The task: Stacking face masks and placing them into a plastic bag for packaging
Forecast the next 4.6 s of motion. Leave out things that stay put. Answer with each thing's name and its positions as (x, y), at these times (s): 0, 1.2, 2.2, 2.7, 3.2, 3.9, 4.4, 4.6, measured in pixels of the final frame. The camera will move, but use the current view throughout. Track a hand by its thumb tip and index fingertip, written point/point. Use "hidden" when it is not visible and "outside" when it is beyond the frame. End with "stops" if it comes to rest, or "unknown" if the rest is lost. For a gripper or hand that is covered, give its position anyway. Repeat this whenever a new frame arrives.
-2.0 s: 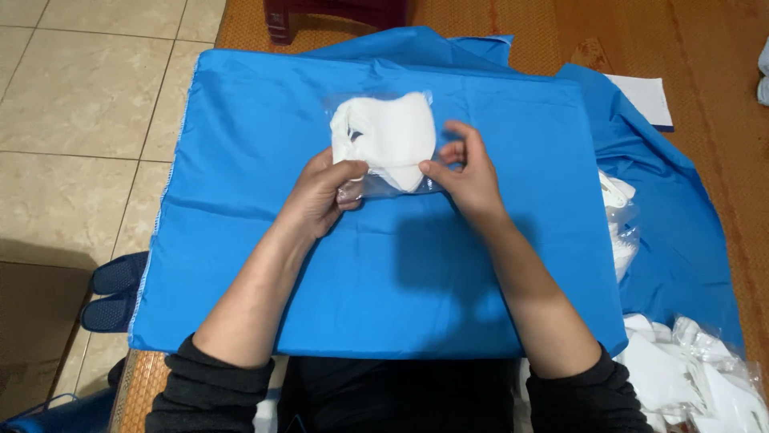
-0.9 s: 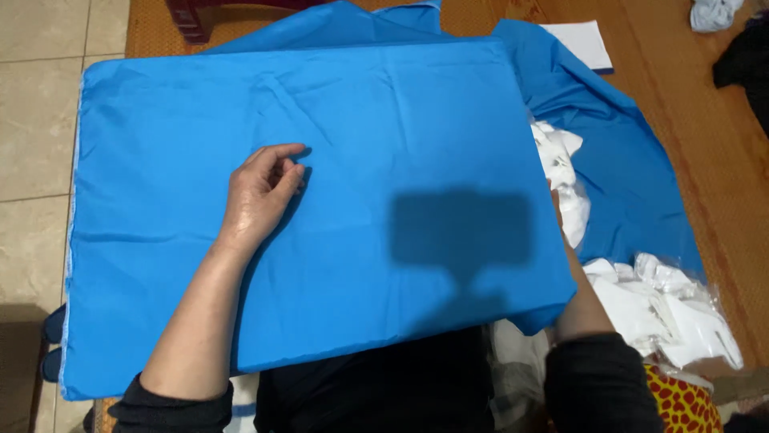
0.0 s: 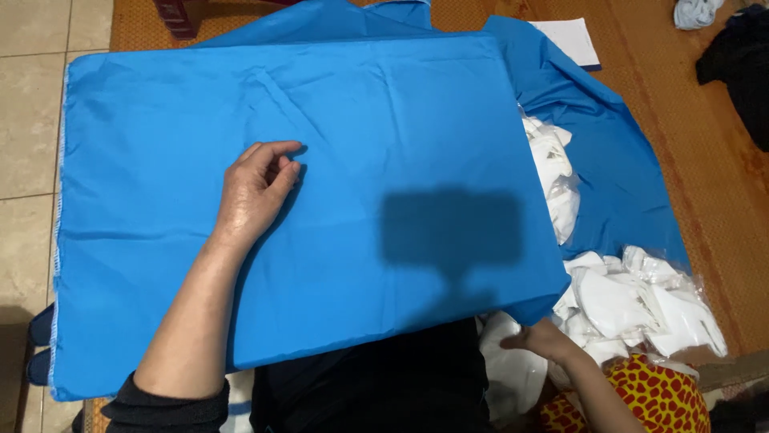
clear plastic bag: (514, 367) (325, 160) (321, 174) (321, 157) (198, 127) (186, 140) (161, 138) (161, 138)
bundle of white face masks: (512, 367) (323, 157) (316, 171) (326, 180) (382, 139) (457, 113) stops
left hand: (295, 165)/(302, 148) (287, 145)/(278, 114) (242, 138)/(232, 103) (275, 134)/(275, 120) (108, 21)/(105, 46) (289, 158)/(269, 111) (272, 147)/(259, 105) (277, 143)/(272, 108)
right hand: (500, 342)/(507, 292) (372, 131)/(380, 106) (363, 194)/(358, 144) (341, 209)/(340, 153) (417, 129)/(415, 99) (489, 106)/(516, 76) (497, 104)/(515, 84) (510, 99)/(511, 93)

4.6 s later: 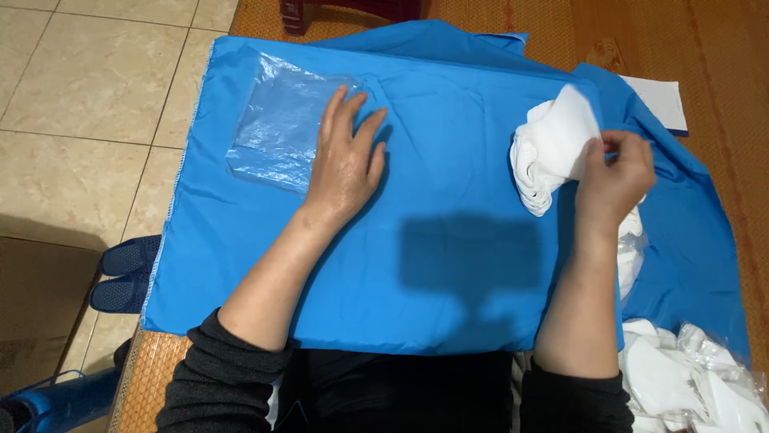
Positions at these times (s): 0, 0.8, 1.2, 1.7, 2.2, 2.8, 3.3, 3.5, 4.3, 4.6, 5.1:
white face mask: (565, 132) (438, 150) (434, 154) (439, 152) (439, 152) (439, 152) (439, 152) (439, 152) hidden hidden hidden
white face mask: hidden hidden hidden hidden hidden (560, 130) (558, 132) (551, 119) (437, 148) stops
left hand: (377, 141)/(382, 110) (379, 155)/(389, 141) (373, 160)/(384, 144) (388, 150)/(384, 135) (388, 152)/(381, 133) (388, 151)/(378, 124) (389, 148)/(380, 121) (399, 144)/(391, 114) (386, 160)/(394, 137) (380, 158)/(390, 142) (396, 153)/(387, 130)
right hand: (600, 144)/(602, 139) (474, 155)/(466, 141) (469, 163)/(460, 156) (578, 141)/(622, 117) (557, 156)/(606, 131) (565, 158)/(594, 125) (590, 153)/(594, 144) (593, 129)/(599, 133) (474, 158)/(472, 136) (469, 165)/(462, 155) (573, 146)/(619, 117)

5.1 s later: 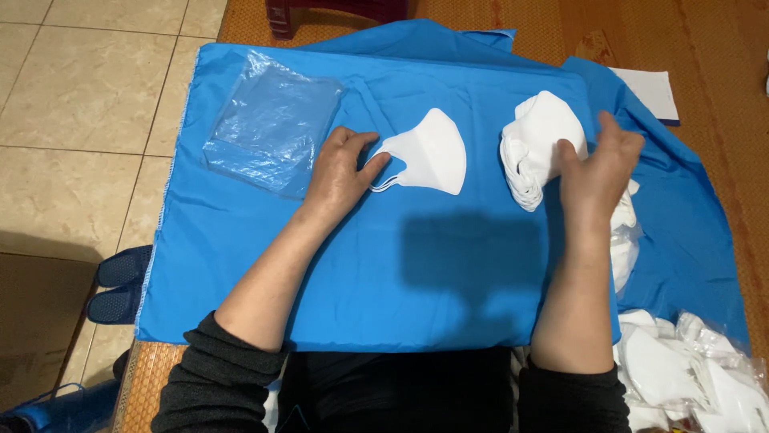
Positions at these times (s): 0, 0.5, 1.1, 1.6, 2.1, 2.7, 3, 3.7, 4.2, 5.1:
white face mask: hidden hidden hidden hidden (550, 126) (555, 124) (500, 117) (427, 150) stops
left hand: (386, 156)/(376, 133) (385, 153)/(375, 131) (385, 154)/(375, 130) (385, 153)/(373, 136) (385, 154)/(374, 129) (385, 154)/(375, 130) (417, 171)/(397, 109) (377, 166)/(383, 142) (379, 165)/(377, 142) (385, 158)/(376, 137)
right hand: (563, 142)/(608, 111) (551, 154)/(594, 125) (556, 154)/(587, 125) (553, 156)/(582, 131) (557, 156)/(580, 135) (574, 140)/(583, 141) (529, 142)/(532, 141) (456, 172)/(457, 147) (472, 164)/(473, 143) (555, 153)/(594, 124)

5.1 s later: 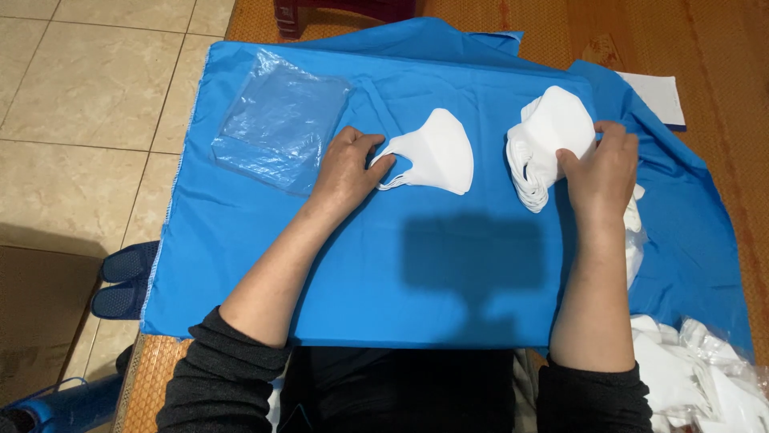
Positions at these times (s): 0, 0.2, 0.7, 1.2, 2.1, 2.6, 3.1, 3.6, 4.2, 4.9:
white face mask: hidden hidden (555, 125) (561, 121) (547, 132) (446, 142) (430, 152) stops
white face mask: hidden hidden hidden hidden hidden hidden hidden hidden (557, 130) (499, 129)
left hand: (391, 158)/(383, 137) (391, 157)/(382, 135) (391, 157)/(382, 133) (391, 155)/(382, 130) (413, 161)/(407, 119) (389, 151)/(389, 121) (377, 164)/(384, 144) (393, 159)/(384, 138) (393, 158)/(384, 138) (423, 169)/(406, 107)
right hand: (561, 155)/(600, 127) (560, 156)/(593, 119) (563, 156)/(590, 119) (590, 136)/(600, 111) (589, 135)/(607, 137) (484, 153)/(488, 131) (464, 161)/(456, 155) (567, 141)/(601, 110) (557, 154)/(596, 127) (534, 143)/(546, 131)

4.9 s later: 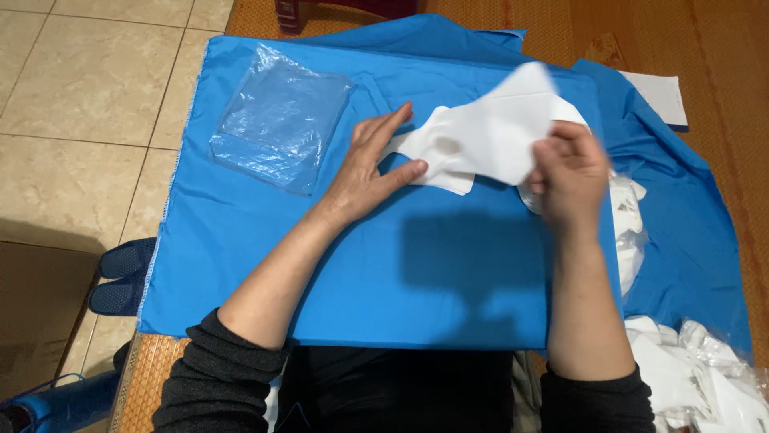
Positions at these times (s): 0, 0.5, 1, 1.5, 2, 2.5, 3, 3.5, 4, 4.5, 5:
white face mask: (502, 127) (440, 145) (435, 151) (440, 151) (440, 151) hidden hidden hidden hidden hidden hidden
white face mask: hidden hidden hidden hidden (556, 134) (488, 136) (443, 144) (436, 150) stops
left hand: (425, 168)/(408, 104) (388, 154)/(394, 131) (383, 162)/(383, 139) (392, 154)/(384, 134) (392, 153)/(384, 132) (427, 173)/(410, 104) (385, 150)/(392, 124) (384, 162)/(386, 140) (393, 156)/(385, 137) stops
right hand: (538, 142)/(549, 131) (476, 157)/(476, 131) (469, 162)/(464, 150) (564, 152)/(607, 129) (589, 147)/(591, 142) (528, 148)/(539, 132) (477, 159)/(480, 129) (471, 164)/(465, 149) (593, 142)/(629, 119) (575, 158)/(600, 140) (594, 145)/(603, 120)

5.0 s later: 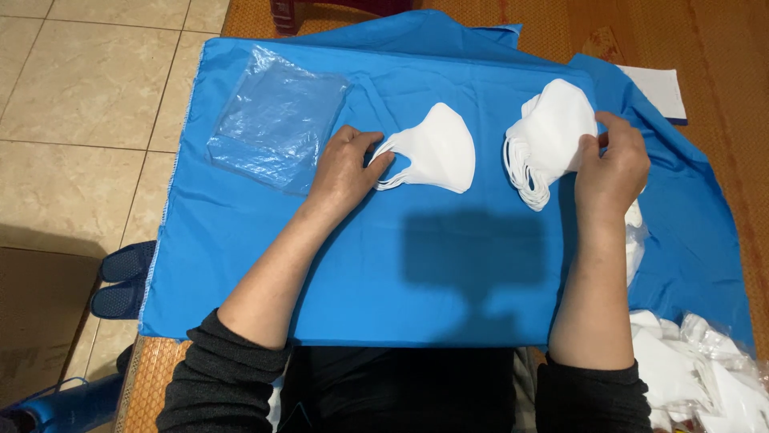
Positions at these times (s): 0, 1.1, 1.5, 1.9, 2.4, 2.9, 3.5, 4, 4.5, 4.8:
white face mask: (560, 126) (551, 128) (501, 135) (445, 138) (432, 147) stops
left hand: (389, 154)/(381, 134) (390, 155)/(381, 131) (421, 171)/(413, 115) (394, 148)/(392, 115) (380, 162)/(384, 136) (391, 155)/(382, 136) stops
right hand: (591, 140)/(600, 114) (588, 139)/(589, 130) (539, 142)/(547, 136) (480, 155)/(490, 120) (465, 159)/(458, 147) (546, 130)/(551, 113) (555, 151)/(593, 126) (556, 152)/(594, 123) (562, 150)/(596, 116) (573, 143)/(592, 113)

